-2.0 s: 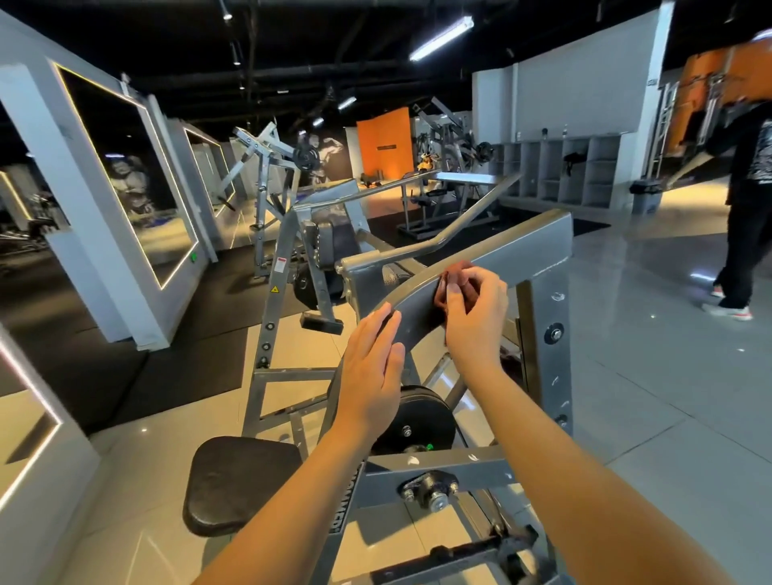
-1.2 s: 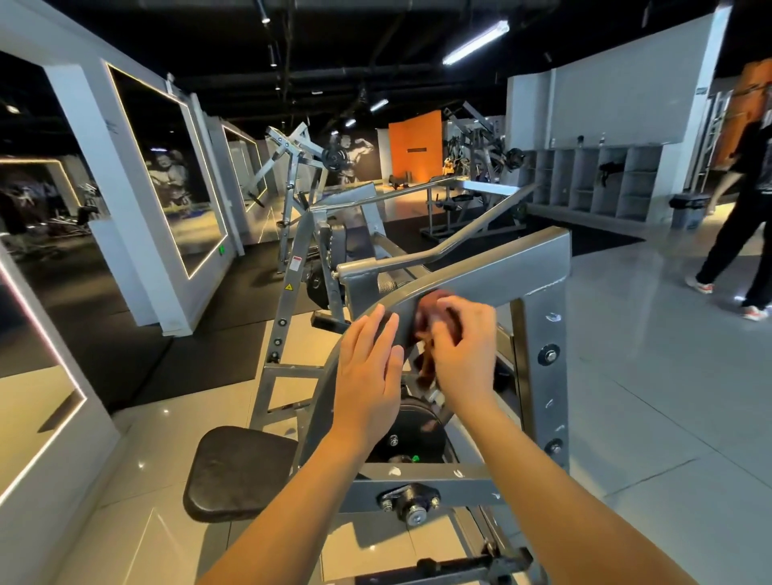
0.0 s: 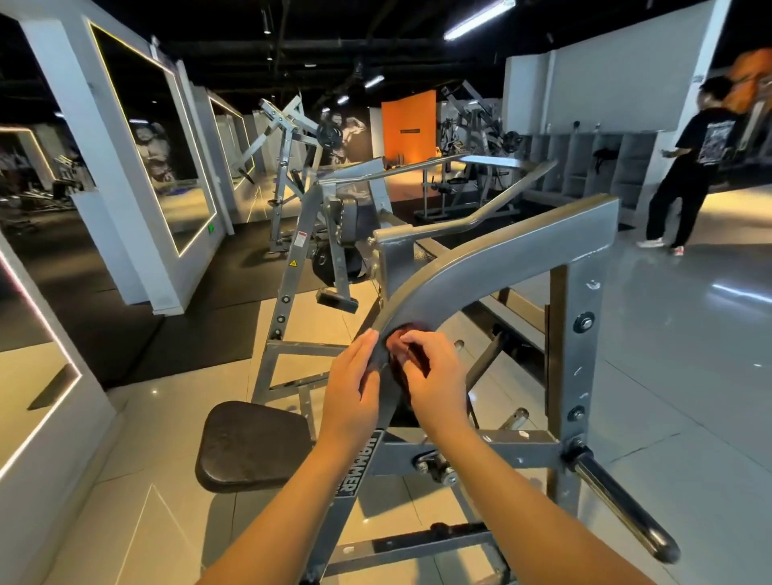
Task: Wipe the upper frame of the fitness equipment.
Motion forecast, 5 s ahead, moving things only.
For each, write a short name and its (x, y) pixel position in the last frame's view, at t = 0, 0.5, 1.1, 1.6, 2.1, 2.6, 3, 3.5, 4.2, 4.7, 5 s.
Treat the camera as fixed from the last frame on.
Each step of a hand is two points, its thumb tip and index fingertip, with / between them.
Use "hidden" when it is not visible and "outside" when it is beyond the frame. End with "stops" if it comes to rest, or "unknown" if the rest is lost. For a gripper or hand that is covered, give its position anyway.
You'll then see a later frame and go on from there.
reddish-brown cleaning cloth: (403, 346) (377, 383) (351, 425) (351, 441) (364, 418) (377, 396) (363, 433) (370, 443) (355, 429) (367, 423) (363, 431)
left hand: (373, 367)/(373, 332) (350, 402)/(360, 371) (341, 407)/(354, 382) (339, 415)/(353, 391) (341, 419)/(351, 392) (344, 424)/(349, 395) (339, 444)/(341, 417) (343, 452)/(339, 426) (321, 439)/(334, 415) (336, 418)/(350, 392) (335, 423)/(354, 396)
right hand: (400, 352)/(396, 340) (379, 381)/(378, 367) (365, 400)/(367, 397) (370, 400)/(372, 400) (382, 385)/(383, 384) (394, 368)/(397, 367) (370, 409)/(372, 403) (374, 414)/(371, 406) (368, 414)/(370, 403) (371, 405)/(388, 391) (380, 404)/(394, 389)

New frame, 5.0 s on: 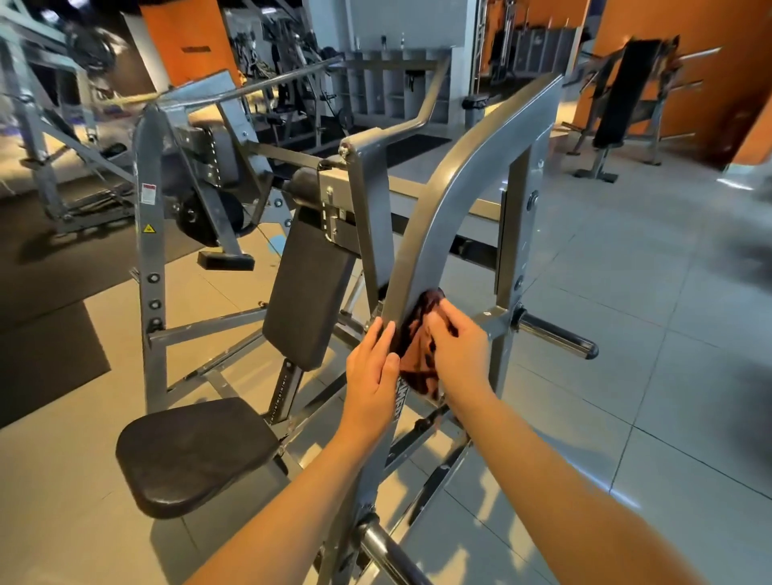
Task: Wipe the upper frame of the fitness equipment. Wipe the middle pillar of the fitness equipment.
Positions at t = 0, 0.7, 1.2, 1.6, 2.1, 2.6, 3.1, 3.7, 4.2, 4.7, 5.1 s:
reddish-brown cleaning cloth: (421, 347) (393, 377) (339, 401) (371, 381) (376, 368) (372, 375) (350, 402) (352, 419) (344, 447) (347, 448) (349, 440)
left hand: (391, 352)/(391, 322) (360, 384)/(372, 365) (330, 394)/(341, 370) (364, 400)/(374, 368) (372, 382)/(378, 352) (360, 380)/(372, 356) (347, 398)/(361, 385) (346, 418)/(364, 405) (339, 449)/(354, 442) (344, 449)/(352, 442) (346, 435)/(355, 428)
right hand: (433, 315)/(433, 299) (401, 368)/(403, 348) (362, 397)/(359, 384) (387, 389)/(389, 372) (390, 390)/(391, 373) (385, 404)/(391, 389) (374, 405)/(395, 394) (370, 415)/(390, 401) (366, 440)/(388, 427) (362, 456)/(377, 443) (360, 462)/(366, 447)

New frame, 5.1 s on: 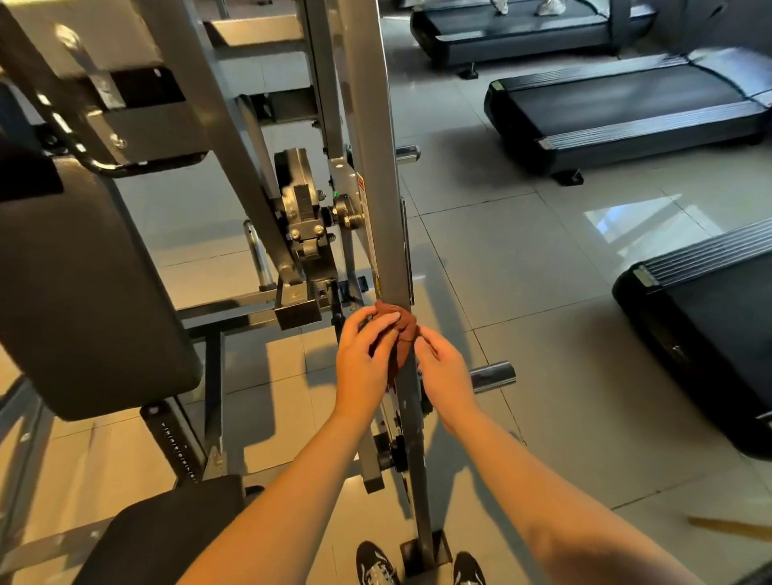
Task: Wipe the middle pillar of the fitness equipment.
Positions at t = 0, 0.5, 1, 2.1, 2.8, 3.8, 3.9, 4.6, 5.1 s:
reddish-brown cleaning cloth: (398, 330) (402, 341) (419, 419) (410, 388) (374, 385) (390, 371) (391, 380) (392, 386) (402, 417)
left hand: (388, 332)/(395, 315) (391, 347)/(394, 325) (404, 401)/(404, 384) (392, 392)/(389, 372) (373, 382)/(379, 360) (389, 378)/(386, 349) (387, 386)/(389, 359) (392, 389)/(394, 364) (400, 417)/(394, 393)
right hand: (419, 337)/(404, 326) (419, 346)/(407, 334) (428, 386)/(416, 372) (412, 389)/(403, 373) (376, 388)/(366, 372) (406, 379)/(415, 357) (405, 382)/(415, 359) (407, 377)/(404, 355) (422, 401)/(410, 389)

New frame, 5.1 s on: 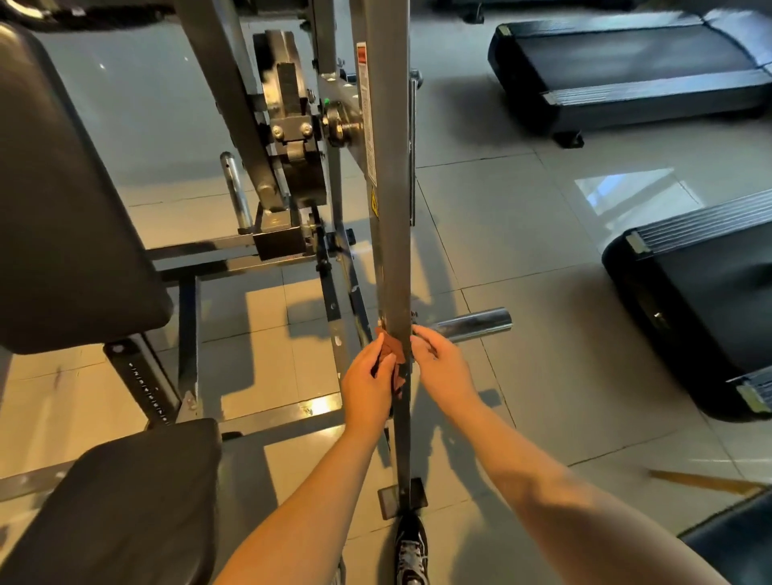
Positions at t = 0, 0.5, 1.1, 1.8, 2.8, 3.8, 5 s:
reddish-brown cleaning cloth: (392, 356) (400, 378) (397, 370) (385, 367) (406, 407) (403, 425) (353, 404)
left hand: (390, 356)/(384, 332) (385, 364)/(401, 352) (376, 366)/(391, 352) (369, 364)/(387, 350) (383, 392)/(390, 378) (384, 412)/(387, 395) (356, 410)/(350, 388)
right hand: (415, 339)/(402, 327) (405, 375)/(396, 361) (402, 366)/(403, 358) (391, 355)/(393, 345) (417, 387)/(418, 380) (402, 412)/(404, 406) (367, 402)/(359, 390)

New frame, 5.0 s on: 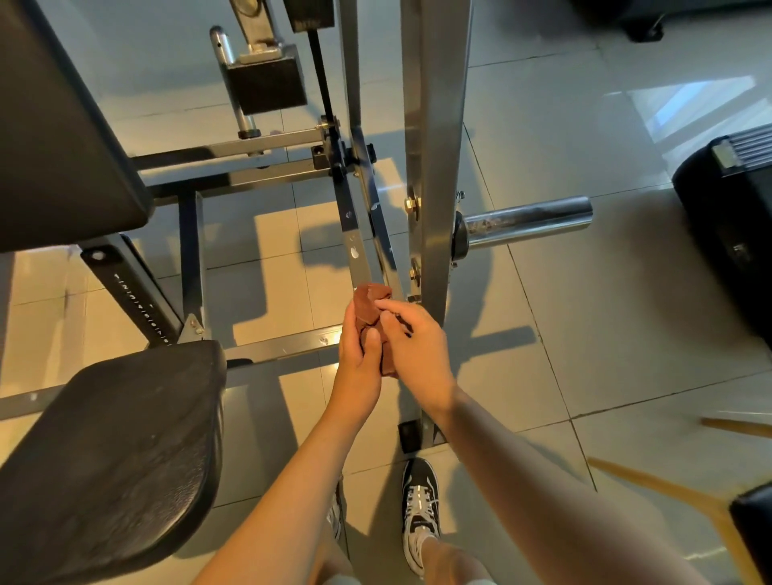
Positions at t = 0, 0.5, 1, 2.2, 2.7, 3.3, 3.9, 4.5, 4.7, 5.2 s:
reddish-brown cleaning cloth: (373, 316) (359, 297) (354, 292) (352, 252) (349, 246) (348, 236) (334, 237) (341, 237) (341, 236) (340, 226)
left hand: (376, 323)/(369, 297) (365, 315)/(379, 296) (361, 299)/(363, 304) (347, 259)/(357, 250) (346, 254)/(354, 246) (347, 241)/(350, 233) (327, 232)/(341, 230) (326, 245)/(340, 240) (323, 243)/(334, 240) (326, 236)/(336, 231)
right hand: (391, 314)/(380, 299) (370, 277)/(366, 273) (378, 275)/(370, 273) (364, 258)/(361, 248) (365, 263)/(359, 250) (365, 256)/(360, 248) (339, 244)/(339, 223) (340, 246)/(333, 238) (340, 248)/(335, 233) (340, 237)/(339, 224)

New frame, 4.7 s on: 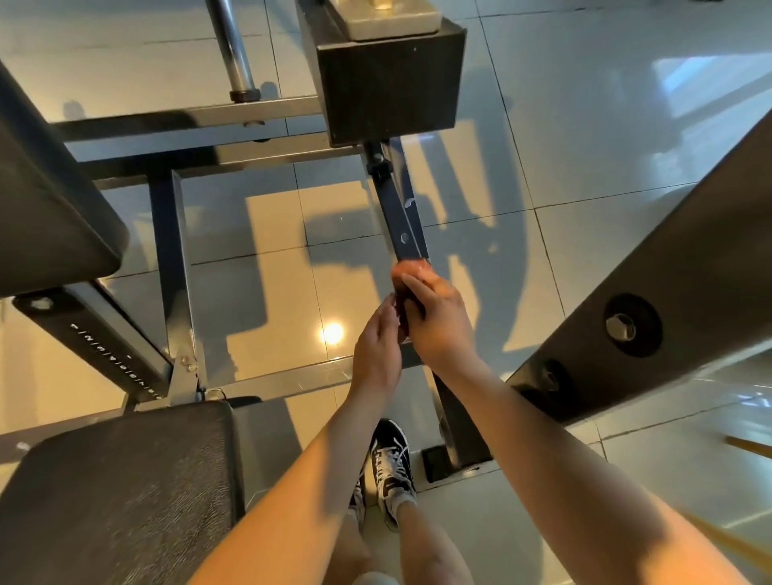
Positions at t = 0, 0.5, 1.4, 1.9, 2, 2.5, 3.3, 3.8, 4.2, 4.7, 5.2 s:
reddish-brown cleaning cloth: (408, 281) (403, 264) (395, 254) (387, 285) (379, 278) (407, 228) (417, 258) (424, 253) (424, 243) (414, 233) (436, 304)
left hand: (391, 300)/(399, 287) (390, 284)/(397, 270) (377, 273)/(388, 263) (377, 288)/(381, 268) (374, 277)/(374, 255) (396, 235)/(398, 219) (408, 265)/(414, 247) (415, 260)/(422, 246) (414, 250)/(418, 234) (403, 239)/(405, 222) (426, 320)/(430, 297)
right hand: (406, 299)/(399, 276) (403, 280)/(400, 259) (396, 262)/(395, 236) (398, 275)/(385, 256) (393, 266)/(381, 253) (431, 253)/(421, 239) (432, 272)/(428, 251) (440, 265)/(431, 251) (438, 264)/(430, 252) (432, 270)/(429, 252) (453, 314)/(444, 296)

